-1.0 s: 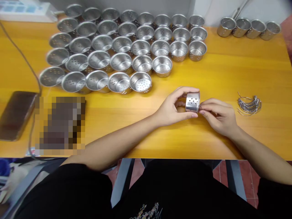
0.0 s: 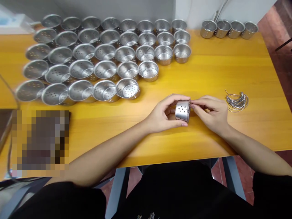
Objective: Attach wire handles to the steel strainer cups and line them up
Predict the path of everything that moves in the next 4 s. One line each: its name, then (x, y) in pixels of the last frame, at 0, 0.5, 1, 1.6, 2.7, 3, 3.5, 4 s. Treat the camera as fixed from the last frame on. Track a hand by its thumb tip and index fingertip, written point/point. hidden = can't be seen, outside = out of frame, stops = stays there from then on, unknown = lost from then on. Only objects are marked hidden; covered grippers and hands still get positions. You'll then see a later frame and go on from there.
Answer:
right hand: (192, 105)/(188, 105) (192, 108)/(183, 103) (189, 118)/(184, 118) (190, 109)/(185, 112) (192, 117)/(193, 117) (192, 109)/(189, 111) (192, 126)/(195, 124) (192, 110)/(192, 112)

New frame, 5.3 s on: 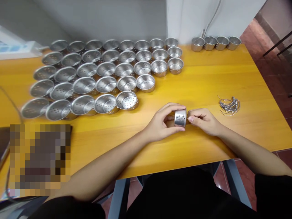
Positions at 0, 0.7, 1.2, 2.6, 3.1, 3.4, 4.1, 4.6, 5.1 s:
perforated steel strainer cup: (180, 118) (162, 107) (164, 105) (179, 116) (178, 115) (178, 116) (178, 115) (182, 119) (181, 118)
curved wire handle: (188, 118) (197, 106) (195, 109) (187, 116) (188, 117) (189, 116) (188, 117) (194, 112) hidden
left hand: (185, 133)/(185, 109) (146, 94)/(174, 102) (149, 99)/(169, 100) (179, 135)/(183, 107) (179, 132)/(182, 106) (179, 132)/(182, 105) (179, 133)/(182, 105) (183, 136)/(186, 109) (184, 135)/(186, 110)
right hand: (187, 119)/(197, 125) (212, 92)/(211, 107) (209, 95)/(209, 109) (194, 119)/(199, 130) (197, 117)/(202, 129) (197, 117)/(202, 128) (195, 119)/(202, 129) (187, 123)/(196, 131) (186, 121)/(197, 130)

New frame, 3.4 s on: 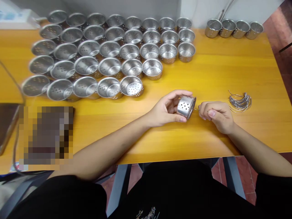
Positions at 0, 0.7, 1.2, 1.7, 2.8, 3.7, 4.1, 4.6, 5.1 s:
perforated steel strainer cup: (186, 107) (186, 107) (189, 111) (189, 110) (191, 111) (189, 110) (189, 110) (189, 112) (191, 113)
curved wire handle: (197, 109) (197, 109) (204, 105) hidden hidden hidden hidden hidden (200, 108)
left hand: (186, 124)/(191, 96) (185, 125)/(191, 96) (189, 129)/(195, 101) (189, 128)/(195, 101) (190, 129)/(197, 102) (191, 126)/(199, 100) (191, 126)/(199, 101) (190, 128)/(197, 103) (191, 129)/(199, 104)
right hand: (207, 110)/(210, 123) (206, 112)/(210, 123) (196, 115)/(203, 125) (194, 114)/(204, 124) (195, 112)/(205, 123) (197, 109)/(192, 113) (196, 111)/(192, 116) (192, 114)/(198, 122) (198, 110)/(200, 119)

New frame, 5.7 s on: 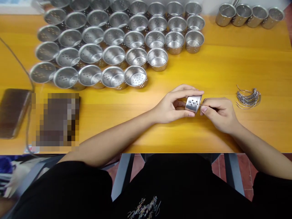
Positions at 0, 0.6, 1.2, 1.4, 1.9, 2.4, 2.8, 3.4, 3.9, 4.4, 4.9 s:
curved wire handle: (202, 105) (202, 105) (202, 104) (201, 104) (201, 103) (202, 107) (203, 112) (199, 116) stops
left hand: (195, 120)/(204, 94) (194, 121)/(202, 95) (194, 121)/(203, 96) (195, 121)/(204, 96) (194, 119)/(204, 95) (192, 100)/(199, 101) (194, 99)/(198, 102) (194, 97)/(196, 105) stops
right hand: (201, 107)/(205, 118) (200, 108)/(205, 119) (199, 108)/(206, 118) (198, 108)/(206, 118) (201, 105)/(197, 108) (199, 96)/(197, 104) (196, 97)/(199, 105) (200, 102)/(201, 108) stops

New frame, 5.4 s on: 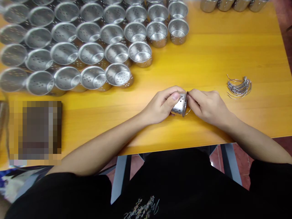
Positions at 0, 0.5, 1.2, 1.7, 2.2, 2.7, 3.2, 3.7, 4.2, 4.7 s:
perforated steel strainer cup: (180, 104) (179, 103) (178, 90) (180, 93) (184, 99) (179, 92) outside outside stops
curved wire handle: (189, 111) (189, 110) (190, 90) (189, 97) hidden hidden hidden hidden hidden hidden
left hand: (181, 94)/(186, 100) (183, 95)/(187, 98) (183, 100)/(188, 82) (181, 104)/(188, 82) (185, 111)/(192, 89) (182, 103)/(178, 72) (182, 100)/(183, 80) (180, 99)/(183, 84) (180, 100)/(183, 87) (180, 100)/(184, 88)
right hand: (190, 97)/(192, 104) (189, 96)/(191, 103) (189, 97)/(190, 98) (184, 104)/(183, 107) (190, 95)/(193, 102) (182, 106)/(180, 77) outside (189, 6)/(188, 8) outside (174, 7)/(177, 10)

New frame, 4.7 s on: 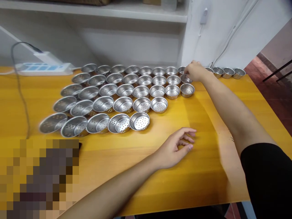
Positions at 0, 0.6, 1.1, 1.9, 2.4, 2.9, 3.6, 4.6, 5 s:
perforated steel strainer cup: (183, 71) (189, 80) (196, 115) (195, 139) (194, 137) (195, 127) (200, 144) (206, 163) (205, 163)
perforated steel strainer cup: (186, 78) (194, 90) (203, 131) (208, 156) (208, 154) (191, 154) (168, 151) stops
perforated steel strainer cup: (187, 90) (191, 100) (188, 135) (176, 155) (179, 156) (165, 148) (140, 159) stops
left hand: (193, 145)/(195, 134) (191, 143)/(194, 133) (199, 151)/(188, 118) (181, 125)/(182, 126) (194, 158)/(189, 127) (187, 162)/(191, 164) (204, 164)/(185, 123) (209, 177)/(204, 138) (209, 178)/(205, 139)
right hand: (183, 74)/(185, 75) (191, 84)/(190, 84) (200, 122)/(195, 125) (205, 145)/(196, 137) (199, 145)/(195, 145) (199, 136)/(195, 135) (208, 155)/(203, 156) (229, 124)/(228, 124) (231, 128)/(225, 122)

